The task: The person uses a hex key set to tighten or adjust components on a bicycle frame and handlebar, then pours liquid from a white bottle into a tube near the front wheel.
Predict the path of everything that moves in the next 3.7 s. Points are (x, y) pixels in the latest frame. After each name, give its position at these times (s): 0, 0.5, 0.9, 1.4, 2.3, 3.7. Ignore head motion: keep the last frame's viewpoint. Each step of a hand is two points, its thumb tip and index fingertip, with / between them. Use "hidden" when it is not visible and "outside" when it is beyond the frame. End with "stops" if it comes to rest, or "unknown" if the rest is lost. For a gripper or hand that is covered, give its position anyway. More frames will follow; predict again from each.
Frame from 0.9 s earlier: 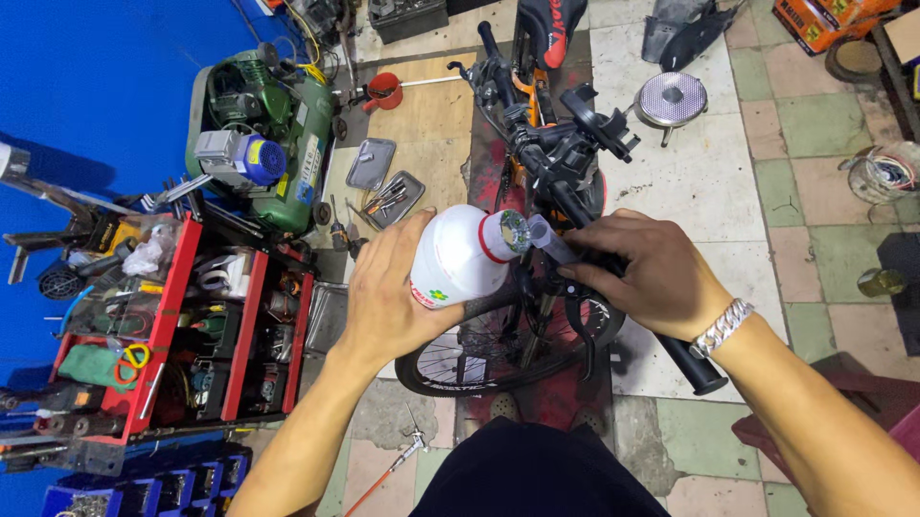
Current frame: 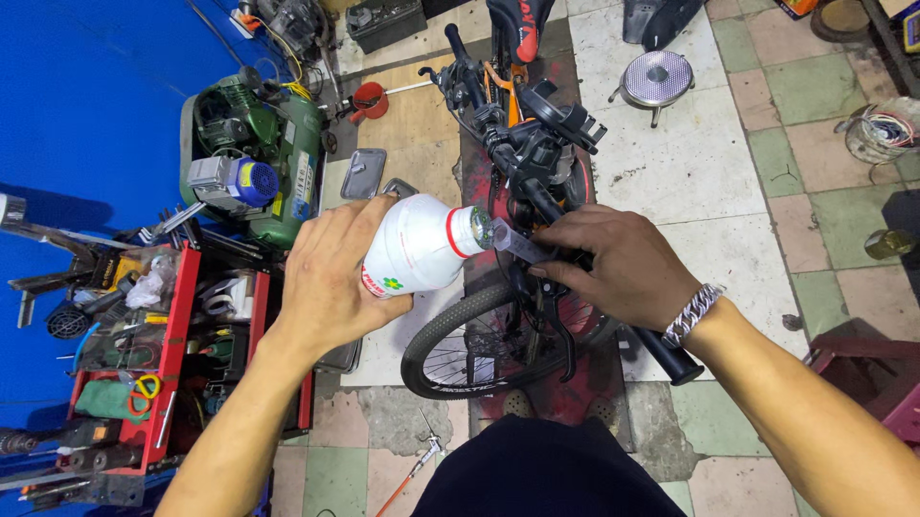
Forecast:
white plastic bottle with red neck ring: (411, 247) (401, 245) (389, 240) stops
left hand: (399, 294)/(389, 198) (394, 292)/(388, 193) (390, 291)/(386, 188) stops

